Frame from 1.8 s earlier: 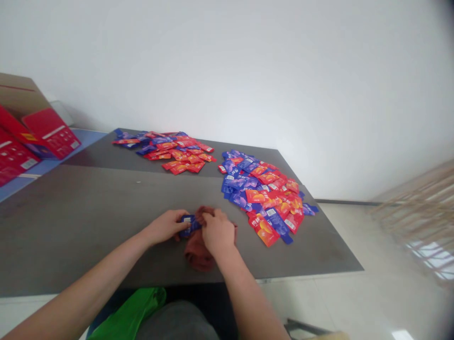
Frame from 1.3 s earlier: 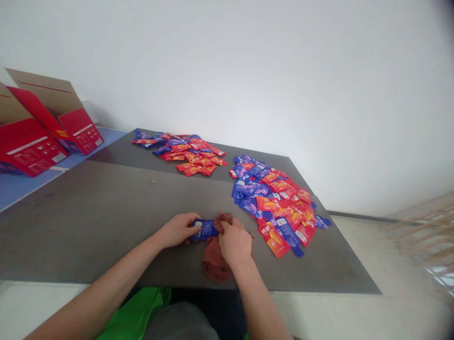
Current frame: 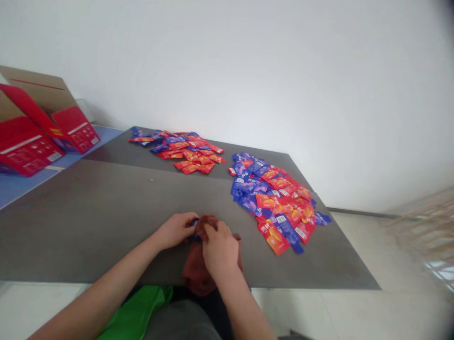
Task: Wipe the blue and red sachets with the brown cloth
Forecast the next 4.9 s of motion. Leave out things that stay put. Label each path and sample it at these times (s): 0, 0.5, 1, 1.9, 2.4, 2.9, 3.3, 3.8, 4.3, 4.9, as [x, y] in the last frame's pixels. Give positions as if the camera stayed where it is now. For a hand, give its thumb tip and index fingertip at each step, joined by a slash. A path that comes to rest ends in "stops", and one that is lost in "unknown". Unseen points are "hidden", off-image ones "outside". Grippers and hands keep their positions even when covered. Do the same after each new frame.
brown cloth: [201, 257] [209, 260] [216, 260] [205, 261] [226, 271] [239, 270] [239, 247] [221, 242] [230, 244] [215, 243]
blue sachet: [196, 230] [202, 231] [204, 231] [200, 231] [206, 233] [206, 233] [206, 227] [203, 226] [206, 226] [203, 223]
right hand: [209, 236]/[207, 231] [213, 235]/[212, 231] [221, 234]/[220, 234] [214, 239]/[212, 237] [217, 251]/[227, 231] [218, 236]/[219, 239] [216, 232]/[217, 231] [223, 212]/[225, 200] [230, 226]/[230, 218] [217, 225]/[218, 214]

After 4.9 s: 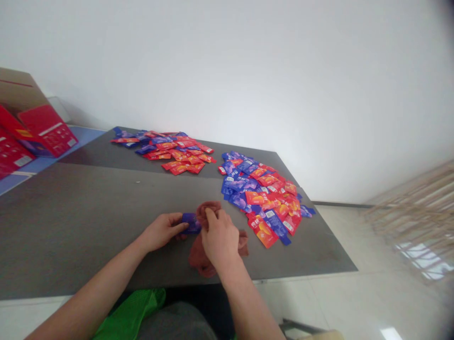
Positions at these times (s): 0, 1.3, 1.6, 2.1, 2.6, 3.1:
brown cloth: [206, 242] [230, 255] [203, 258] [204, 258] [217, 257] [221, 258]
blue sachet: [192, 223] [201, 228] [191, 227] [191, 229] [198, 229] [199, 229]
right hand: [206, 224]/[207, 213] [228, 231]/[229, 232] [205, 239]/[206, 236] [206, 239]/[207, 237] [216, 235]/[218, 234] [222, 237]/[224, 236]

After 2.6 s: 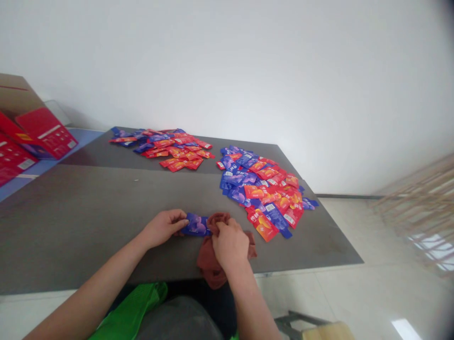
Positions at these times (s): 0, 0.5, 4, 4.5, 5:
brown cloth: [215, 252] [219, 253] hidden hidden [187, 237]
blue sachet: [196, 225] [197, 225] [267, 175] stops
blue sachet: hidden hidden [142, 146] [119, 150] [142, 178]
left hand: [189, 222]/[185, 227] [190, 222]/[185, 225] [144, 154]/[138, 152] [123, 152]/[126, 154] unknown

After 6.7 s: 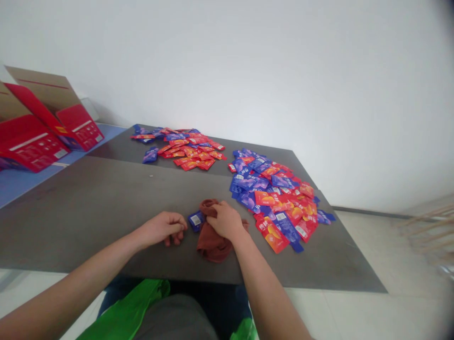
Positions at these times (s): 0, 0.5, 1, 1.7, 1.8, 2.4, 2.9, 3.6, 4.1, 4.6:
brown cloth: [213, 236] [199, 250] [199, 251] [199, 251] [199, 251] [199, 250] [200, 251] [198, 250] [201, 250] [204, 254]
blue sachet: [198, 221] [192, 224] [190, 226] [190, 226] [190, 226] [192, 224] [192, 226] [215, 220] stops
left hand: [186, 229]/[187, 230] [186, 230]/[182, 232] [177, 237]/[174, 238] [178, 223]/[167, 227] [184, 225]/[172, 229] [194, 223]/[191, 226] [193, 233]/[190, 232] [197, 230]/[200, 224] [195, 231]/[193, 233] [195, 228]/[191, 233]
right hand: [211, 216]/[212, 212] [204, 224]/[208, 219] [202, 227]/[207, 222] [203, 228]/[206, 226] [203, 229]/[206, 226] [204, 227]/[207, 225] [205, 226]/[208, 224] [193, 231]/[193, 226] [204, 232]/[203, 225] [206, 234]/[205, 230]

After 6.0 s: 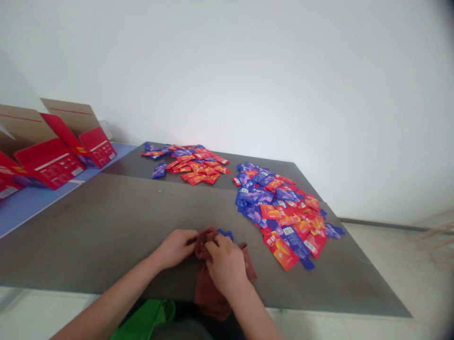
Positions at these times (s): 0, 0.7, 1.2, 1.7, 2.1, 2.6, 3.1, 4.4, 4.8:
brown cloth: [213, 274] [232, 260] [230, 254] [225, 259] [241, 262] [233, 261] [244, 265] [208, 245] [225, 249]
blue sachet: [223, 235] [210, 244] [209, 245] [205, 248] [212, 244] [203, 240] [210, 250] hidden [202, 248]
right hand: [214, 252]/[212, 249] [230, 237]/[228, 236] [226, 237]/[226, 235] [221, 242]/[220, 240] [240, 236]/[240, 236] [213, 247]/[215, 240] [216, 250]/[216, 249] [202, 263]/[204, 237] [221, 248]/[223, 238]

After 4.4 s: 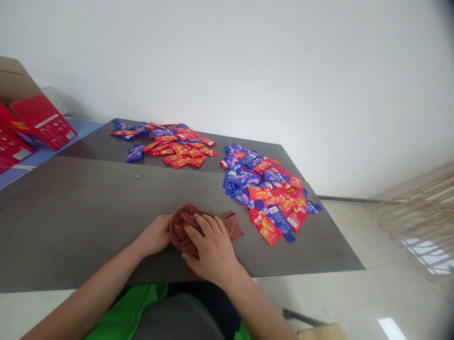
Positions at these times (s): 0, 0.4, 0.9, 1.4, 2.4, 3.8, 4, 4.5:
brown cloth: [194, 230] [212, 231] [196, 235] [198, 238] [220, 228] [224, 226] [200, 241] [211, 263]
blue sachet: hidden [189, 232] [181, 239] [185, 234] [195, 226] [196, 228] [184, 236] [192, 224]
left hand: [189, 228]/[189, 232] [190, 227]/[184, 234] [190, 227]/[184, 234] [189, 227]/[183, 234] [189, 226]/[180, 234] [187, 227]/[178, 234] [188, 227]/[180, 234] [183, 220]/[174, 228]
right hand: [189, 248]/[190, 222] [209, 231]/[211, 221] [201, 229]/[203, 225] [202, 225]/[204, 221] [212, 219]/[214, 215] [216, 215]/[218, 209] [203, 222]/[205, 219] [208, 263]/[205, 253]

